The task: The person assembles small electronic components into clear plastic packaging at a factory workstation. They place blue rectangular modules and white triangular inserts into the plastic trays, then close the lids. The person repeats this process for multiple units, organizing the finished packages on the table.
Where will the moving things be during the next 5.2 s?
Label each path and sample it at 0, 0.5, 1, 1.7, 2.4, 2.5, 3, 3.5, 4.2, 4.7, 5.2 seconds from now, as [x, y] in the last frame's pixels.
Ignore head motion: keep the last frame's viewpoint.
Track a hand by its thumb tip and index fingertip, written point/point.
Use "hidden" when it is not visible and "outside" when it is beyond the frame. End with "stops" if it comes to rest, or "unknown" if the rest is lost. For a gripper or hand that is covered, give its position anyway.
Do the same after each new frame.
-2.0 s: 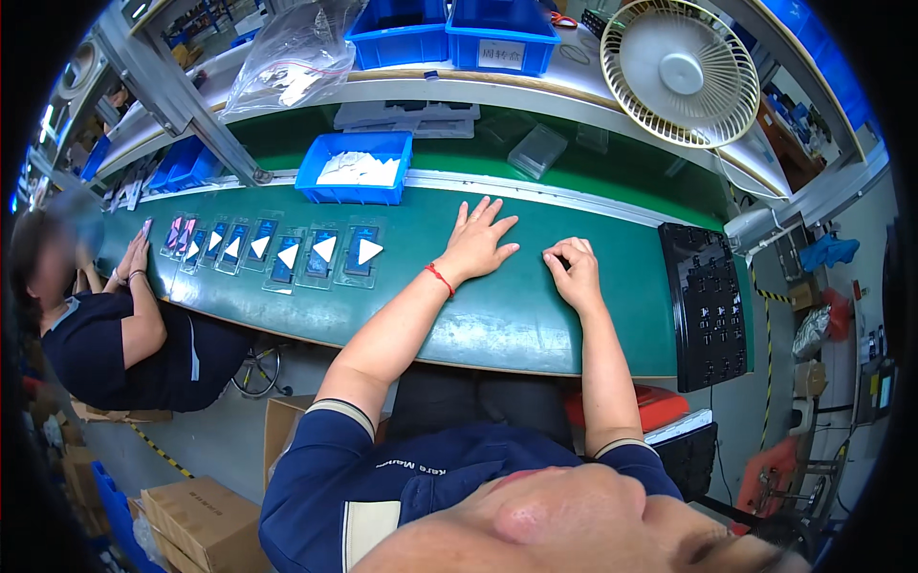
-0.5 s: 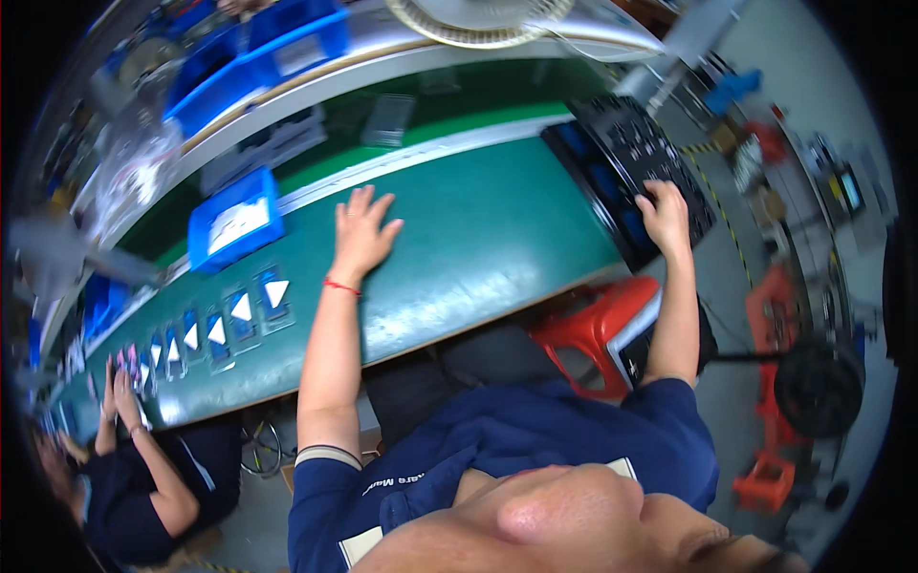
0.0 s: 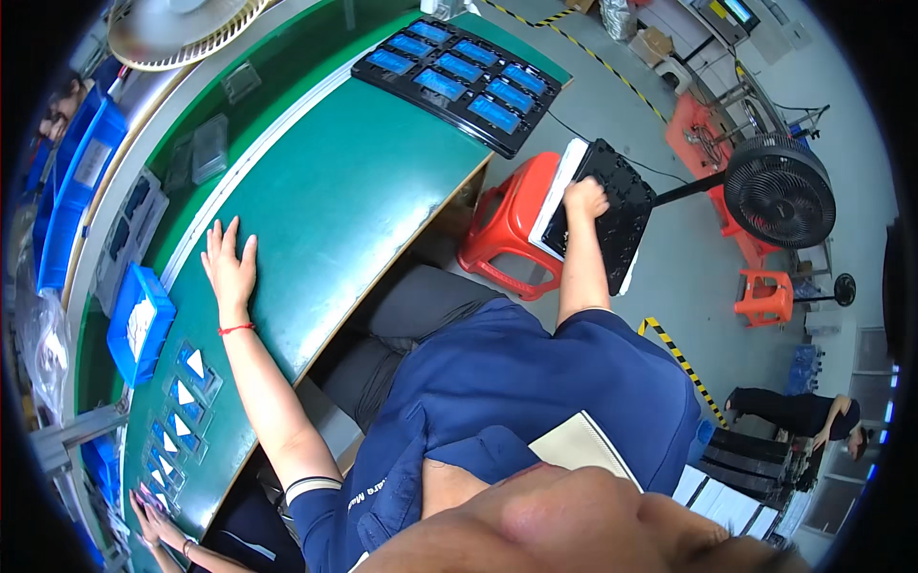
empty black plastic tray: [608, 215] [605, 218] [600, 216] hidden hidden hidden hidden hidden [579, 202] stops
clear plastic tray: [209, 148] [209, 148] [209, 148] [209, 148] [209, 148] [209, 148] [209, 148] [213, 146] [212, 183] [257, 231] [268, 222]
left hand: [250, 240]/[233, 218] [249, 240]/[232, 219] [262, 234]/[243, 216] [266, 228]/[246, 211] unknown
right hand: [573, 183]/[585, 184] [564, 196]/[576, 196] [565, 188]/[577, 190] [661, 491]/[678, 537] [620, 498]/[695, 519] [617, 507]/[690, 524] [520, 451]/[545, 427] [224, 180]/[211, 152] [246, 205]/[233, 192] [287, 280]/[244, 255] [277, 247]/[269, 214]

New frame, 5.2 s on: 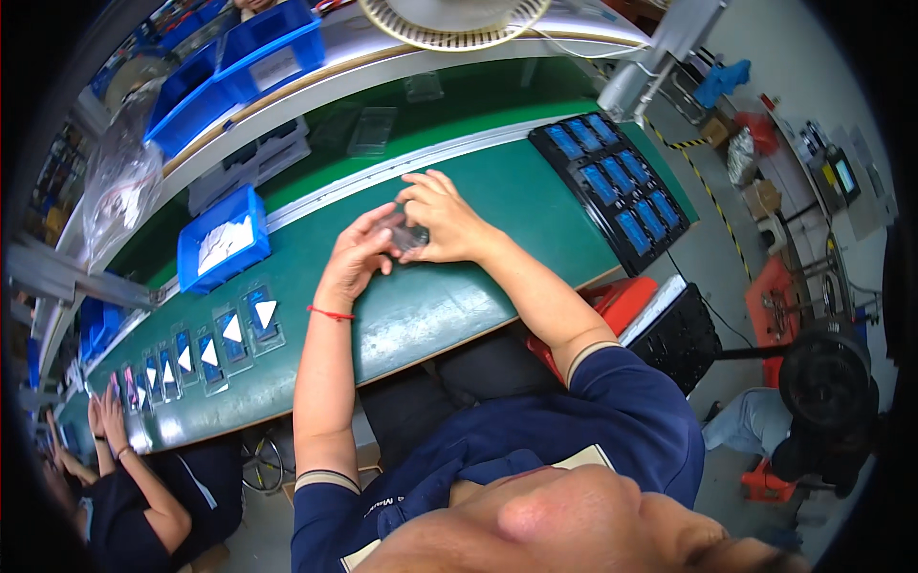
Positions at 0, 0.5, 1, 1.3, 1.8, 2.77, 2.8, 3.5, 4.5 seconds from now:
clear plastic tray: hidden hidden hidden [480, 185] [512, 202] stops
clear plastic tray: [409, 229] [407, 222] [410, 229] [403, 227] [409, 238] [434, 249] stops
clear plastic tray: [423, 86] [423, 86] [423, 86] [423, 86] [423, 86] [436, 92] [436, 91] [385, 219] [398, 230]
left hand: [387, 232]/[394, 206] [376, 220]/[376, 207] [391, 224]/[395, 230] [382, 219]/[390, 224] [392, 224]/[397, 227] [410, 242]/[403, 230] [412, 244]/[406, 232] [358, 211]/[363, 203] [380, 218]/[386, 224]
right hand: [405, 256]/[415, 223] [401, 253]/[410, 206] [401, 225]/[407, 204] [467, 175]/[491, 162] [392, 229]/[397, 198] [434, 99]/[431, 91] [434, 98]/[430, 91] [419, 184]/[411, 192] [379, 234]/[380, 179]

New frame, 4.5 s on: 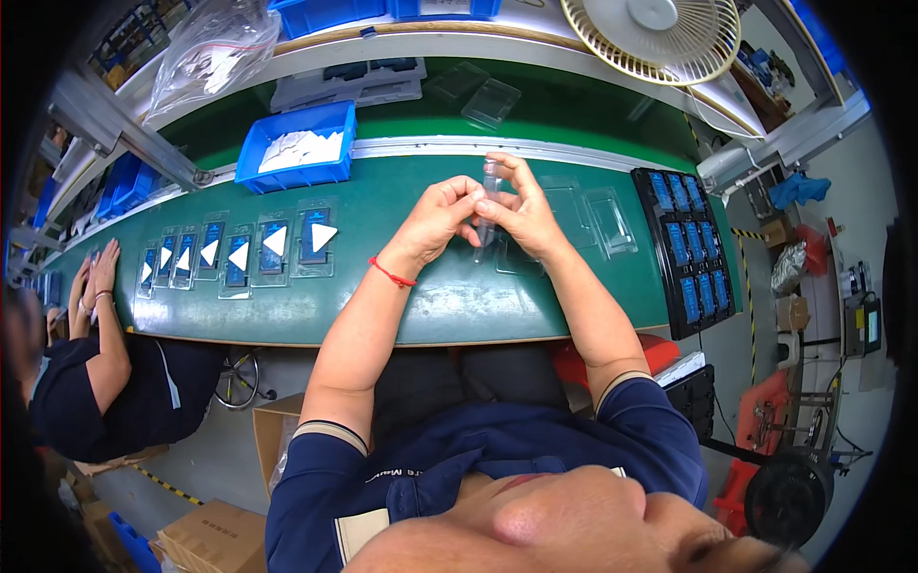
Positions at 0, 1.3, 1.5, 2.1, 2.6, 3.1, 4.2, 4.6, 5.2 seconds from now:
clear plastic tray: [488, 208] [417, 202] stops
blue rectangular module: [720, 288] [720, 288] [719, 287] [716, 284] [714, 282] [717, 280] [698, 292] [696, 292] [692, 241]
left hand: [482, 189]/[485, 198] [495, 268]/[487, 220] [497, 257]/[482, 224] [471, 219]/[453, 200] [443, 214]/[438, 205] [442, 211]/[437, 204] [449, 213]/[444, 209] [452, 213]/[448, 211] [433, 206]/[430, 206]
right hand: [477, 205]/[493, 152] [592, 222]/[610, 198] [586, 228]/[601, 202] [684, 243]/[699, 238] [719, 278]/[721, 280] [713, 272]/[722, 277] [695, 284]/[697, 286] [687, 293]/[696, 289] [678, 223]/[699, 221]

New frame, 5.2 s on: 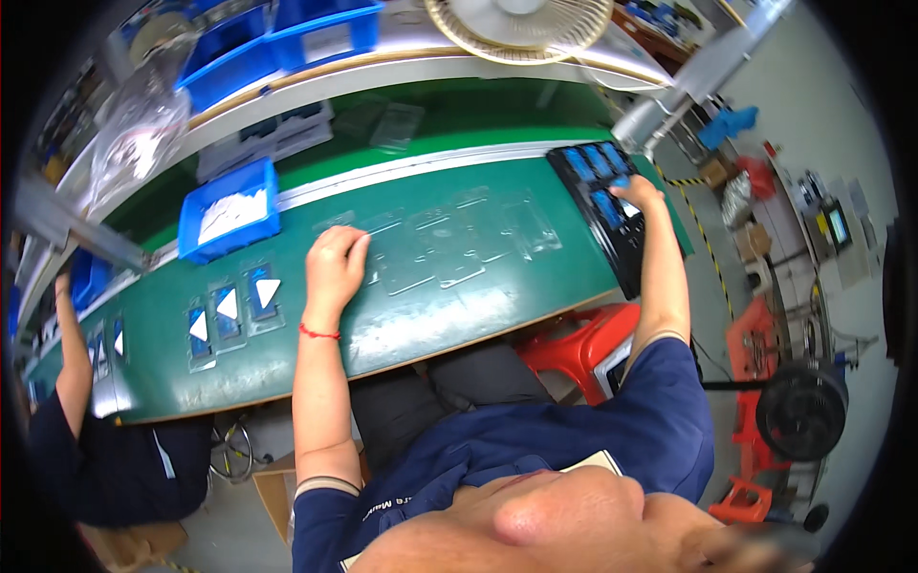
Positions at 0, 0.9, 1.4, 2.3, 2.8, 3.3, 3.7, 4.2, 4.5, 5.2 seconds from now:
blue rectangular module: hidden hidden hidden [391, 251] [344, 262] stops
blue rectangular module: hidden hidden hidden [356, 328] [335, 316] [354, 301] [398, 249] [398, 259] stops
blue rectangular module: hidden hidden hidden hidden hidden hidden [388, 302] [390, 299] [420, 288] [449, 247]
blue rectangular module: hidden hidden hidden hidden hidden hidden hidden hidden [399, 301] [430, 292]
blue rectangular module: [627, 205] hidden hidden [330, 336] [312, 335] [320, 335] [369, 318] [367, 316] [386, 312] [417, 299]
left hand: [363, 238]/[361, 239] [374, 233]/[369, 235] [381, 229]/[376, 230] [366, 315]/[367, 299] [350, 310]/[345, 292] [369, 312]/[356, 294] [410, 317]/[393, 283] [409, 313]/[401, 286] [432, 308]/[419, 285] [451, 304]/[439, 274]
right hand: [609, 192]/[631, 184] [588, 194]/[612, 185] [601, 173]/[627, 166] [389, 236]/[383, 212] [344, 251]/[345, 236] [363, 289]/[349, 258] [406, 240]/[396, 210] [406, 262]/[401, 238] [426, 282]/[409, 243] [454, 251]/[449, 226]

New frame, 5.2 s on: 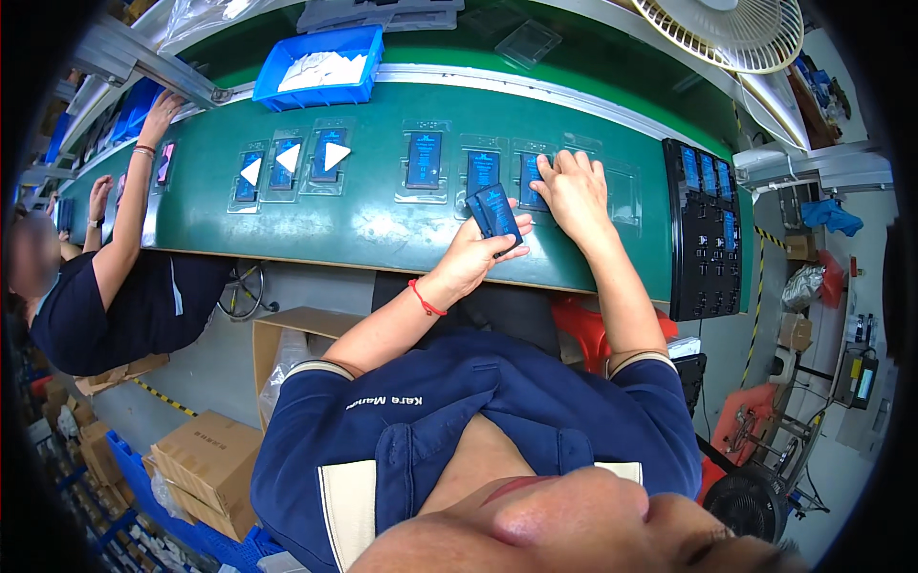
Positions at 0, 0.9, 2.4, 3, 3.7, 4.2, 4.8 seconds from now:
clear plastic tray: [482, 172] [482, 172] [482, 172] [482, 172] [482, 172] [482, 172] [414, 171]
clear plastic tray: [423, 162] [423, 162] [423, 162] [423, 162] [423, 162] [423, 162] [362, 164]
blue rectangular module: [423, 159] [423, 159] [423, 159] [423, 159] [423, 159] [423, 159] [363, 161]
blue rectangular module: [483, 170] [483, 170] [483, 170] [483, 170] [483, 170] [483, 170] [413, 170]
blue rectangular module: [534, 180] hidden [490, 174] stops
blue rectangular module: [498, 215] [454, 218] [549, 175] stops
blue rectangular module: [483, 218] [427, 226] [541, 228] [615, 203] [609, 206] [568, 171] [568, 171]
left hand: [513, 236]/[513, 202] [464, 235]/[463, 210] [556, 244]/[564, 227] [574, 243]/[583, 199] [569, 246]/[581, 202] [536, 215]/[533, 201] [433, 190]/[436, 157]
right hand: [537, 186]/[542, 160] [487, 194]/[489, 186] [563, 213]/[564, 198] [618, 195]/[632, 183] [586, 223]/[614, 191] [522, 237]/[542, 176] [520, 234]/[541, 176]

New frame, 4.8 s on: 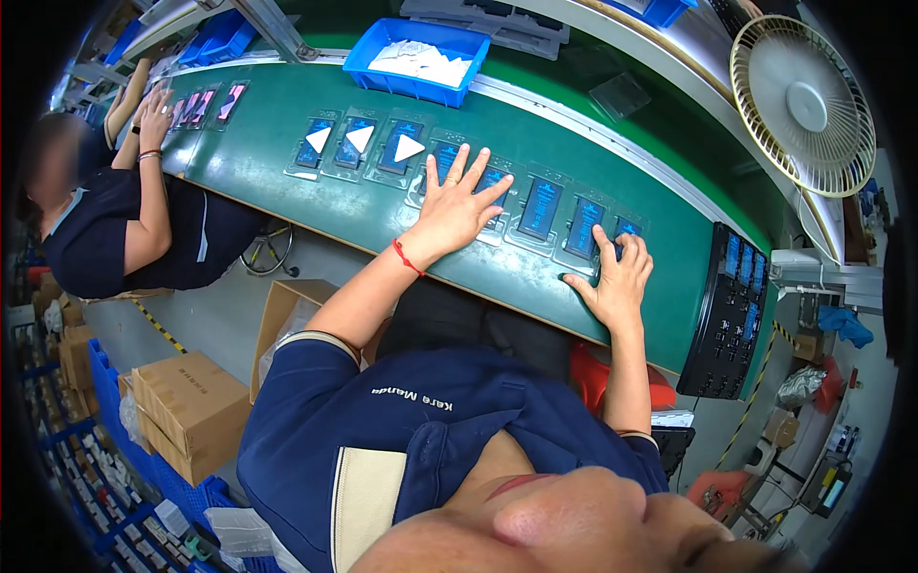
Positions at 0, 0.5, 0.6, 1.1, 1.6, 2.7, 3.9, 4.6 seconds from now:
white triangular insert: hidden hidden hidden [414, 56] [418, 35] [410, 176] [521, 216] [568, 225]
left hand: [497, 213]/[509, 182] [474, 134]/[472, 94] [437, 72]/[435, 45] [413, 59]/[414, 46] [412, 35]/[407, 36] [410, 185]/[418, 179] [508, 221]/[510, 175] [402, 64]/[398, 55]
right hand: [565, 278]/[600, 230] [564, 273]/[600, 232] [564, 272]/[600, 232] [565, 272]/[599, 232] [565, 269]/[599, 230] [437, 179]/[446, 171] [526, 223]/[529, 214] [570, 240]/[582, 228]

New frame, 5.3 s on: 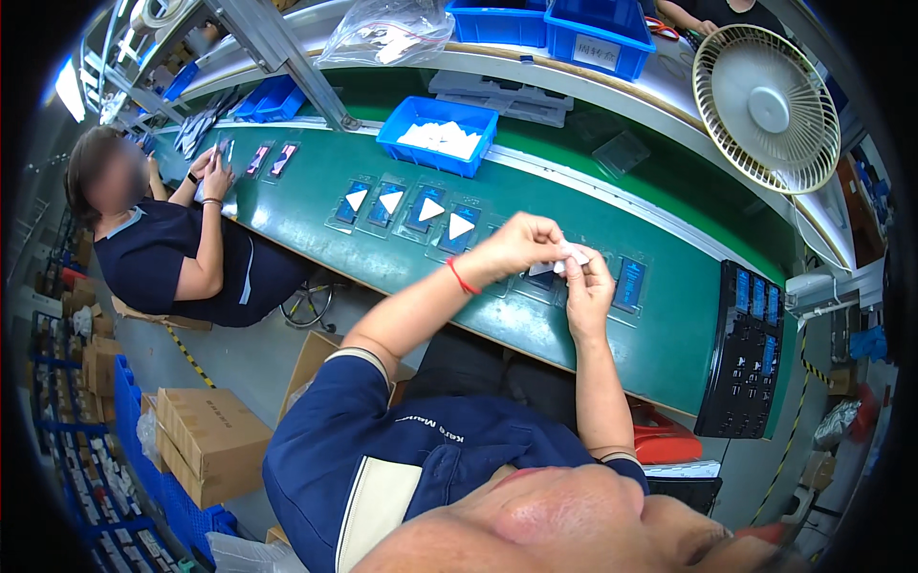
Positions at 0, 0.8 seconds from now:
white triangular insert: [572, 254] [621, 292]
left hand: [565, 254]/[562, 253] [428, 122]/[417, 114]
right hand: [566, 259]/[567, 248] [623, 294]/[635, 282]

